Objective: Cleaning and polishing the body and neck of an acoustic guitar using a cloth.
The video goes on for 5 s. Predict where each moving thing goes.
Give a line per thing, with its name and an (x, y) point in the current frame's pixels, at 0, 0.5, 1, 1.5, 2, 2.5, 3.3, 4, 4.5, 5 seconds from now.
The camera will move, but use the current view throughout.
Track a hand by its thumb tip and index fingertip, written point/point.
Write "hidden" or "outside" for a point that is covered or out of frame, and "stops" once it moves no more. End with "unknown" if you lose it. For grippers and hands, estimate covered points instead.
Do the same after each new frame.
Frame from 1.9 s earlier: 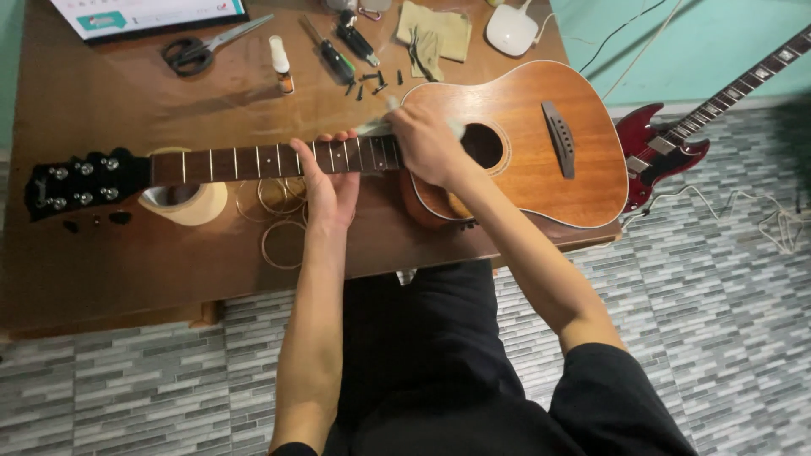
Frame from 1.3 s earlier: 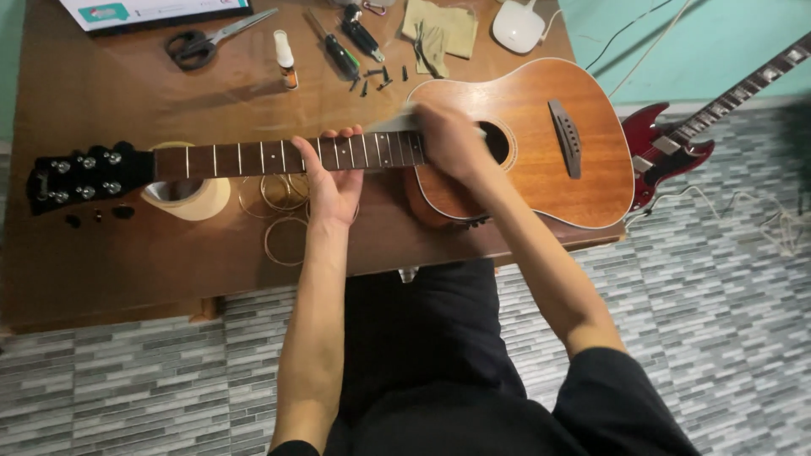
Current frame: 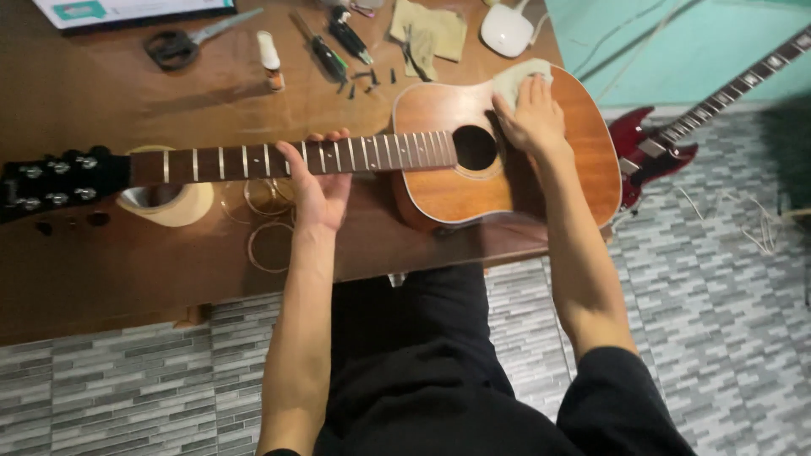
pale grey-green polishing cloth: (517, 80) (540, 74) (556, 141) (520, 92) (556, 163) (540, 115) (589, 172) (580, 137) (540, 61) (594, 156)
left hand: (279, 146)/(317, 141) (279, 148)/(318, 142) (278, 145)/(320, 138) (278, 146)/(319, 141) (282, 146)/(322, 140) (283, 145)/(323, 138) (573, 184)/(574, 143) (553, 170)/(564, 145) (557, 159)/(555, 152) (564, 141)/(552, 150)
right hand: (487, 100)/(513, 89) (529, 81)/(551, 64) (555, 168)/(573, 140) (531, 113)/(529, 106) (563, 189)/(566, 165) (544, 135)/(549, 114) (563, 202)/(570, 187) (573, 165)/(574, 136) (528, 77)/(529, 84) (601, 181)/(596, 168)

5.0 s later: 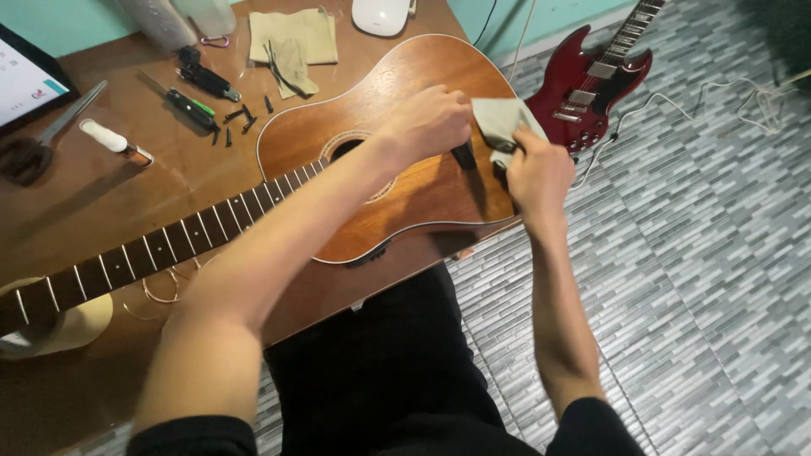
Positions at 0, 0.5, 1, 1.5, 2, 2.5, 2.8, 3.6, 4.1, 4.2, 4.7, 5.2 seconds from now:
pale grey-green polishing cloth: (503, 124) (507, 138) (488, 139) (484, 154) (481, 177) (420, 234) (371, 315) (342, 369) (385, 342) (406, 303) (495, 230) (345, 277)
thin black guitar saddle: hidden hidden hidden (459, 108) (456, 131) (391, 179) (349, 277) (293, 346) (356, 313) (385, 277) (504, 196) (315, 272)
left hand: (458, 122)/(450, 136) (452, 117)/(446, 129) (451, 120)/(452, 126) (436, 95)/(447, 84) (453, 110)/(451, 105) (417, 180)/(411, 176) (299, 244)/(315, 240) (324, 342)/(327, 341) (347, 296)/(359, 289) (357, 255)/(372, 243) (474, 179)/(458, 128) (332, 276)/(317, 268)
right hand: (518, 150)/(510, 136) (526, 167)/(514, 148) (493, 142)/(491, 134) (470, 134)/(468, 138) (467, 144)/(466, 153) (411, 194)/(406, 203) (375, 283)/(380, 300) (325, 356)/(340, 369) (374, 325)/(365, 318) (405, 295)/(401, 286) (503, 221)/(502, 213) (333, 297)/(331, 289)

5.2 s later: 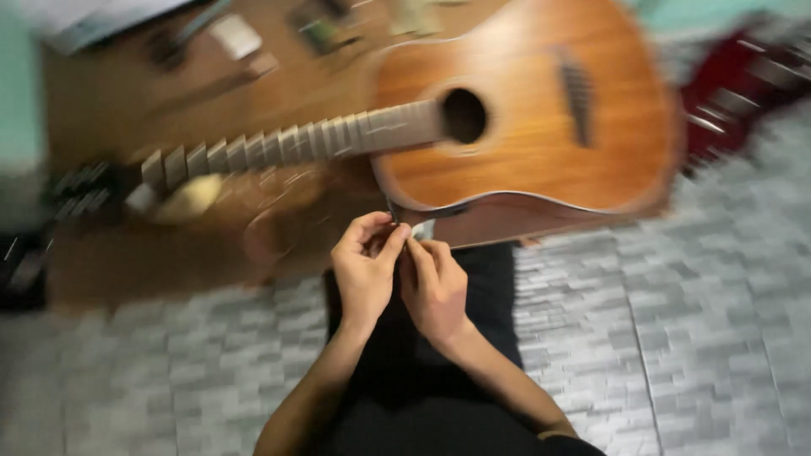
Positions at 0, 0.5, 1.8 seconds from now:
pale grey-green polishing cloth: (422, 233) (324, 318) (455, 263)
thin black guitar saddle: (395, 220) (125, 178) (385, 61)
left hand: (408, 230)/(395, 219) (141, 188)/(135, 189) (416, 223)/(413, 185)
right hand: (405, 250)/(406, 241) (326, 329)/(325, 326) (472, 239)/(470, 244)

